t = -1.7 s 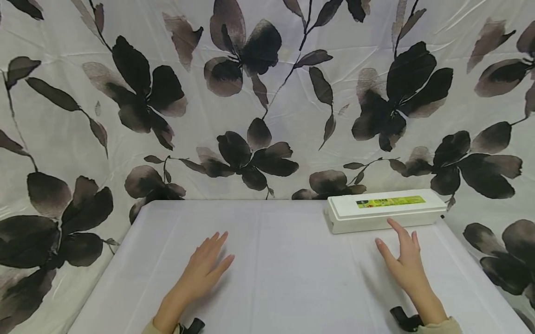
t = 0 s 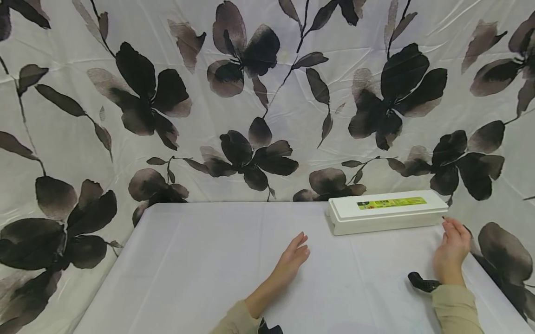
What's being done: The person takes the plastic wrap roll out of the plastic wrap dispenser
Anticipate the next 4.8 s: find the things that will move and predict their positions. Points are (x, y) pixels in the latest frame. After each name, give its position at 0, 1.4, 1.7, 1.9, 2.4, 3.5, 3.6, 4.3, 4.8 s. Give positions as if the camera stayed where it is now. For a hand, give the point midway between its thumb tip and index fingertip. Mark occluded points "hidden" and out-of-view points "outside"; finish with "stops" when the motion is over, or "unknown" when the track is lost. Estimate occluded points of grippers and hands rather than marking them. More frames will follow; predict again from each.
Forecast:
white dispenser lid with green label: (388, 203) (388, 203) (388, 203) (389, 205) (386, 208) (374, 218) (372, 218) (357, 222) (343, 223)
white dispenser box base: (388, 219) (388, 219) (389, 219) (390, 220) (387, 224) (374, 236) (372, 236) (357, 240) (342, 241)
left hand: (297, 240) (333, 231) (334, 233) (334, 235) (331, 237) (311, 244) (310, 244) (292, 247) (277, 249)

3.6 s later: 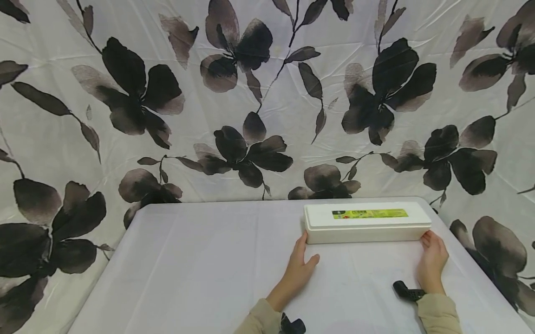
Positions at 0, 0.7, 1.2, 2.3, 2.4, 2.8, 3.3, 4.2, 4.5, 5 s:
white dispenser lid with green label: (366, 214) (352, 218) (337, 219) (305, 225) (304, 226) (299, 234) (296, 241) (294, 249) stops
white dispenser box base: (366, 232) (351, 236) (337, 237) (306, 243) (304, 245) (299, 252) (296, 260) (295, 269) stops
left hand: (304, 240) (286, 242) (271, 244) (236, 248) (233, 249) (225, 255) (220, 265) (213, 268) (215, 250) (227, 251)
right hand: (421, 231) (408, 234) (399, 234) (369, 239) (368, 240) (362, 245) (358, 250) (358, 255) (359, 246) (356, 234)

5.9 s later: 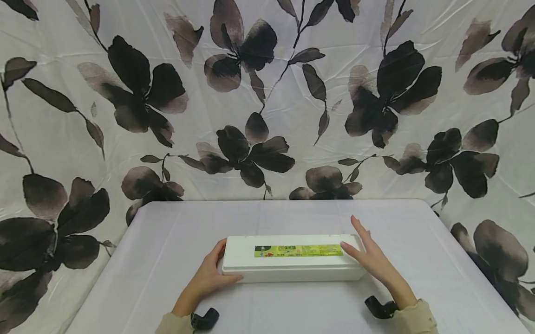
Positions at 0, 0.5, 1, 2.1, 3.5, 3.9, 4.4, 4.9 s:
right hand: (338, 228) (315, 221) (292, 225) (282, 252) (281, 254) stops

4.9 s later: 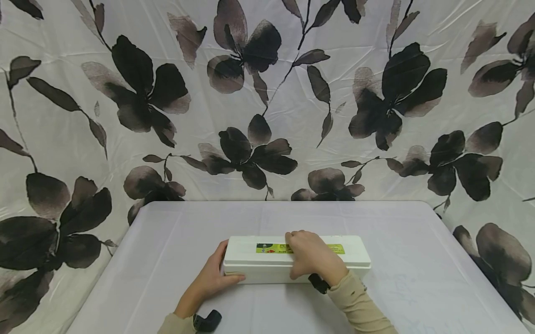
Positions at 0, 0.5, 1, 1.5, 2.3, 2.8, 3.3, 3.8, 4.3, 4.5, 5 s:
white dispenser lid with green label: (297, 249) (297, 246) (297, 244) (298, 241) (307, 236) (320, 239) (332, 242) (347, 241) (360, 241) (365, 242) (379, 240)
right hand: (284, 259) (285, 258) (285, 255) (285, 251) (293, 243) (303, 243) (315, 243) (327, 240) (338, 238) (342, 237) (355, 234)

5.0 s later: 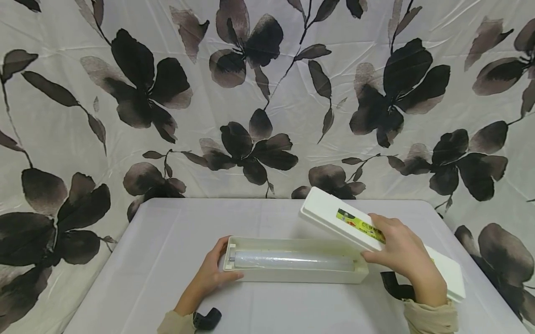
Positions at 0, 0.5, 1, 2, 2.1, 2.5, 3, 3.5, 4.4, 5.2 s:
white dispenser lid with green label: (380, 238) (393, 231) (396, 226) (422, 230) (424, 230) (434, 231) (443, 237) (447, 248) (447, 265) (441, 263)
right hand: (356, 232) (367, 225) (369, 221) (393, 218) (396, 218) (408, 219) (418, 223) (424, 235) (425, 255) (422, 254)

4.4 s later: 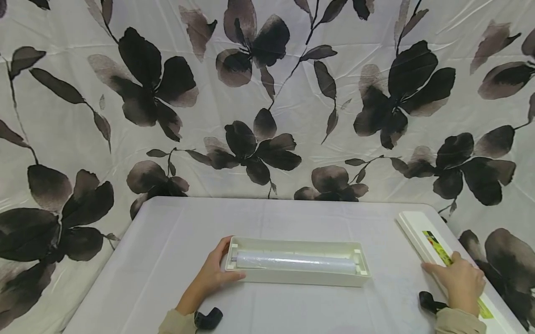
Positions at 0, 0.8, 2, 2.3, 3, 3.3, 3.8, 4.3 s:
right hand: (430, 259) (426, 258) (423, 236) (422, 223) (396, 204) (372, 218) (339, 237) (322, 254)

